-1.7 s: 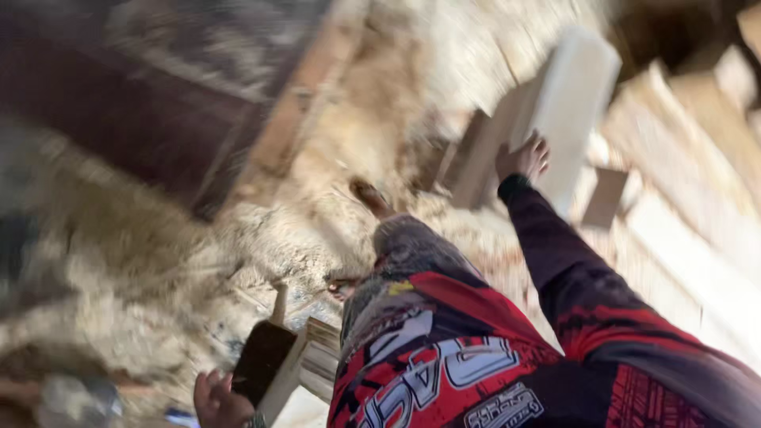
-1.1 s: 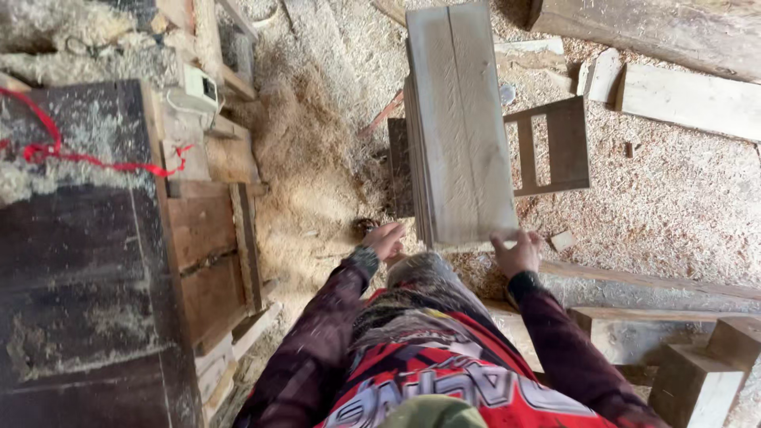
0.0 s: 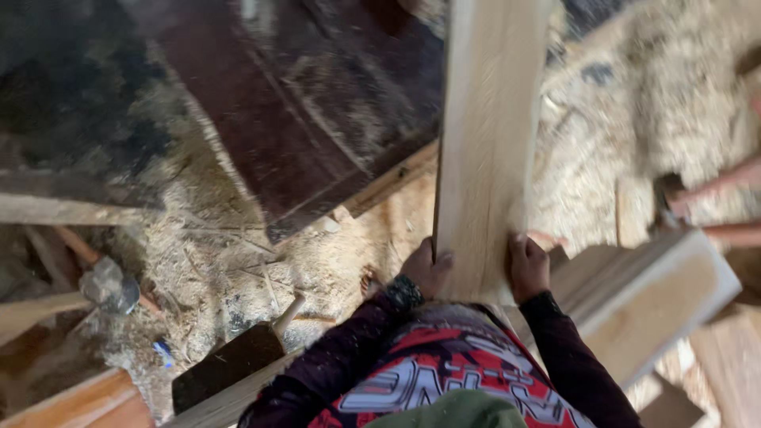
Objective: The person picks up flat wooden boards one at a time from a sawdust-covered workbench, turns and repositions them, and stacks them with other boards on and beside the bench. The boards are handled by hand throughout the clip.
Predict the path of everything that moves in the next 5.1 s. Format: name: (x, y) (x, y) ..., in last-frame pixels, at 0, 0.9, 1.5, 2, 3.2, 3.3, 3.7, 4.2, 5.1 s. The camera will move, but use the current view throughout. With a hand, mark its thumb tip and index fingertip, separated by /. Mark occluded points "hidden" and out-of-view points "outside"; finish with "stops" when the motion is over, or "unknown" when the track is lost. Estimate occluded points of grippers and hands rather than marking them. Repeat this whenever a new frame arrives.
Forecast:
pale wooden board with a thin center line: (487, 137) (414, 96) (400, 70) (394, 62) (380, 36) (378, 34) (368, 16) outside outside
left hand: (454, 255)/(443, 238) (397, 116)/(363, 104) (388, 107)/(358, 98) (381, 93)/(353, 91) (432, 159)/(400, 137) (430, 158)/(400, 138) (415, 135)/(384, 116) (391, 102)/(363, 83) (354, 57)/(315, 42)
right hand: (516, 233)/(513, 251) (499, 149)/(494, 161) (482, 167)/(493, 117) (475, 185)/(461, 135) (446, 152)/(437, 121) (448, 147)/(434, 117) (433, 128)/(423, 100) (410, 95)/(400, 66) (370, 53)/(361, 20)

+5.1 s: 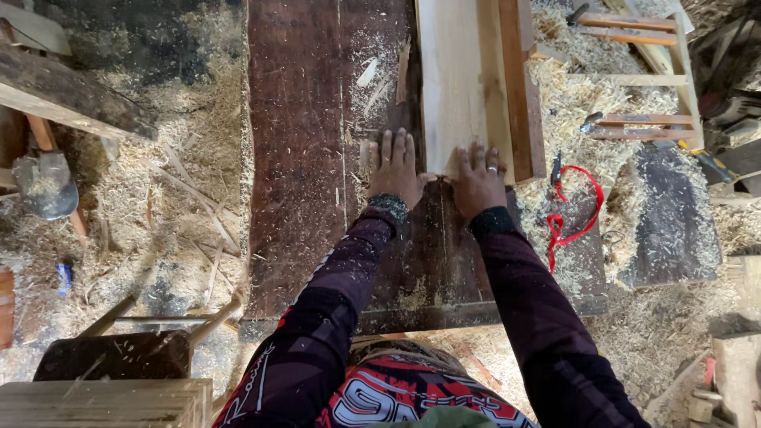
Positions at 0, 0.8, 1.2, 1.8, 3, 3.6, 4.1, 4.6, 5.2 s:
pale wooden board with a thin center line: (464, 69) (456, 3) outside hidden (328, 211) (239, 293) outside outside outside
left hand: (433, 173)/(406, 133) (301, 140)/(264, 125) (288, 150)/(247, 137) (295, 145)/(255, 136) (300, 295)/(280, 289) (263, 386)/(261, 386) outside outside outside
right hand: (449, 177)/(461, 144) (446, 96)/(455, 63) (436, 12)/outside unknown

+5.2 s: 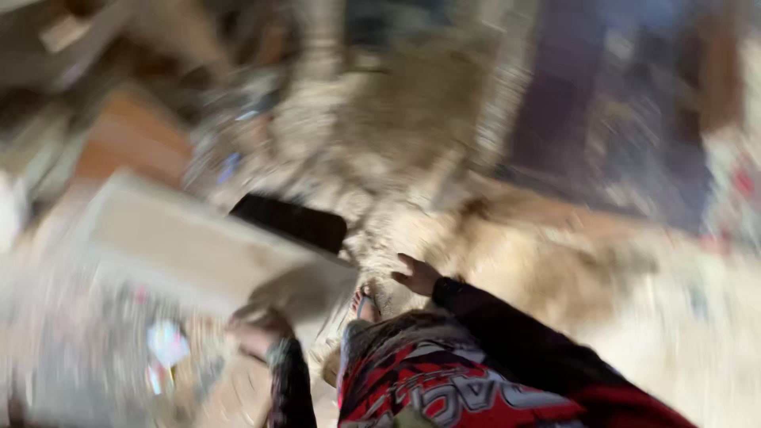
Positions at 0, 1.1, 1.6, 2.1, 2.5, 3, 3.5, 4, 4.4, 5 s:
pale wooden board with a brown face and dark streak: hidden outside outside outside outside (603, 256) (631, 245) (627, 203) (633, 192) (635, 170)
left hand: (254, 303)/(246, 304) outside/(535, 417) (542, 425)/(534, 400) outside (649, 348)/(659, 321) (567, 231)/(559, 253) (608, 241)/(592, 198) (606, 206)/(585, 170) (611, 193)/(588, 157) (613, 170)/(594, 136)
right hand: (394, 276)/(403, 249) outside outside outside outside (638, 399)/(650, 402) (691, 380)/(677, 377) (663, 321)/(642, 322) (669, 305)/(641, 306) (670, 277)/(644, 280)

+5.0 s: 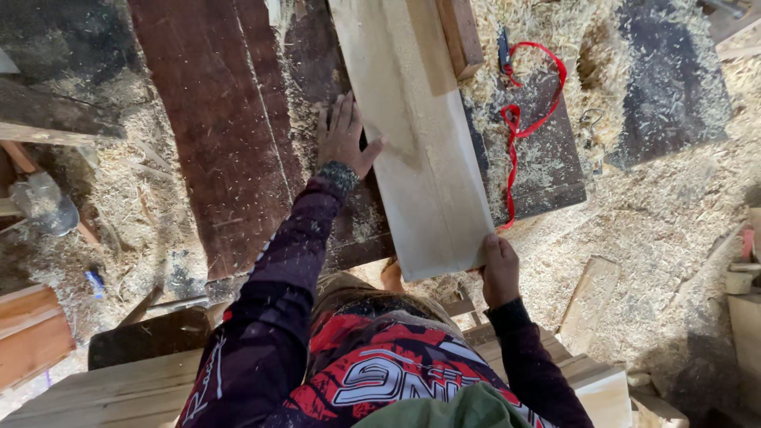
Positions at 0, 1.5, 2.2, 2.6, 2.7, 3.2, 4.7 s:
pale wooden board with a brown face and dark streak: (413, 125) (408, 58) (396, 23) (391, 5) outside outside outside
left hand: (387, 142)/(352, 101) (406, 198)/(379, 145) (389, 136)/(352, 82) (380, 93)/(331, 52) (369, 84)/(322, 45) (190, 86)/(145, 95) (212, 82)/(170, 88)
right hand: (495, 237)/(480, 241) (436, 189)/(434, 157) (420, 129)/(420, 89) (407, 88)/(409, 48) (403, 73)/(405, 31) (386, 15)/outside outside

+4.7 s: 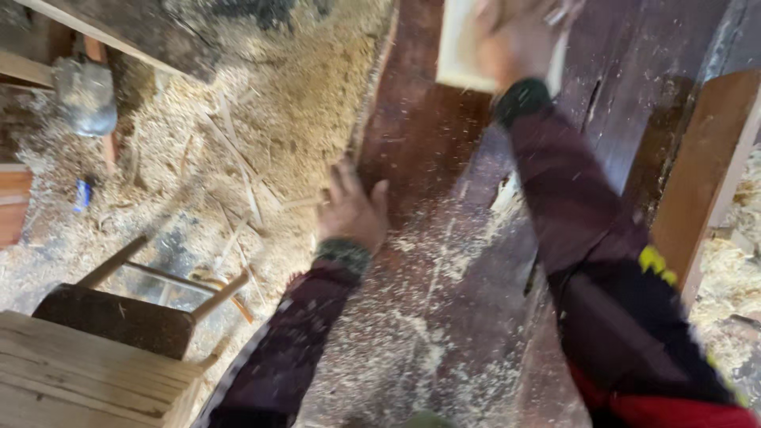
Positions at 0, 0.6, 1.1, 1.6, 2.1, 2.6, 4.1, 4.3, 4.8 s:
pale wooden board with a brown face and dark streak: (493, 30) (388, 222) (369, 317) (98, 403) outside outside hidden hidden hidden
left hand: (382, 188)/(334, 161) (337, 344)/(301, 300) (328, 387)/(325, 374) outside outside outside (314, 405)/(322, 390) outside outside
right hand: (478, 17)/outside (356, 345)/(389, 311) outside/(391, 413) outside outside/(86, 419) outside/(91, 407) outside outside outside

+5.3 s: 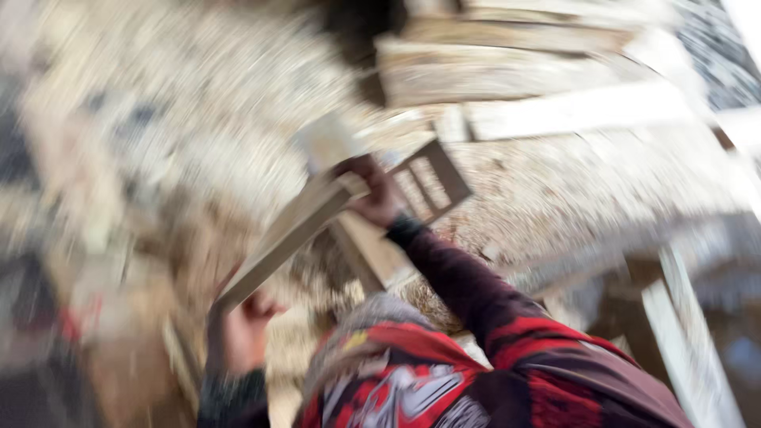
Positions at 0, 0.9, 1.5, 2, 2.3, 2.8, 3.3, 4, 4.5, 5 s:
pale wooden board with a wavy yellowish streak: (289, 235) (217, 321) (175, 331) (80, 364) (77, 376) (35, 399) outside outside outside outside
left hand: (226, 278)/(251, 277) (191, 339)/(211, 307) (170, 373)/(157, 381) (111, 383)/outside (108, 391)/outside (72, 412)/outside outside (119, 386)/outside (78, 394)/outside outside
right hand: (346, 211)/(358, 171) (378, 323)/(351, 294) (278, 280)/(276, 266) (208, 252)/(189, 248) (188, 254)/(203, 264) (169, 283)/(156, 281) (109, 290)/(127, 279) (127, 353)/(74, 361) (62, 368)/(10, 374) outside

